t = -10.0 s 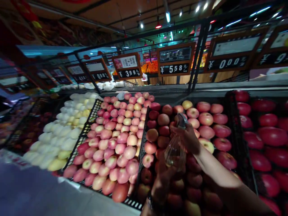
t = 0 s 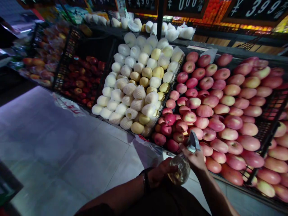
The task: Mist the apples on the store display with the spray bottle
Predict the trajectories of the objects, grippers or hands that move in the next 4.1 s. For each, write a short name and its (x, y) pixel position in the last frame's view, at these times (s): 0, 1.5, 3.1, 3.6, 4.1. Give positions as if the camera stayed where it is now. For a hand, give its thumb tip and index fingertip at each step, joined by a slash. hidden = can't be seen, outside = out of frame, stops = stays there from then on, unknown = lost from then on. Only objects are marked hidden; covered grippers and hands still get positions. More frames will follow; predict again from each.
clear spray bottle with grey trigger: (182, 165) (228, 173) (199, 175) (205, 179) (174, 168)
left hand: (178, 169)/(182, 164) (224, 182)/(220, 175) (196, 193)/(191, 171) (202, 199)/(196, 173) (170, 187)/(172, 166)
right hand: (179, 144)/(184, 146) (238, 154)/(241, 154) unknown

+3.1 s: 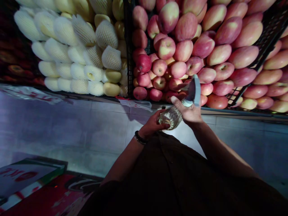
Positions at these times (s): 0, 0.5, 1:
clear spray bottle with grey trigger: (176, 113) (182, 114) (150, 115)
left hand: (171, 127)/(169, 112) (178, 129)/(174, 113) (145, 131)/(150, 115)

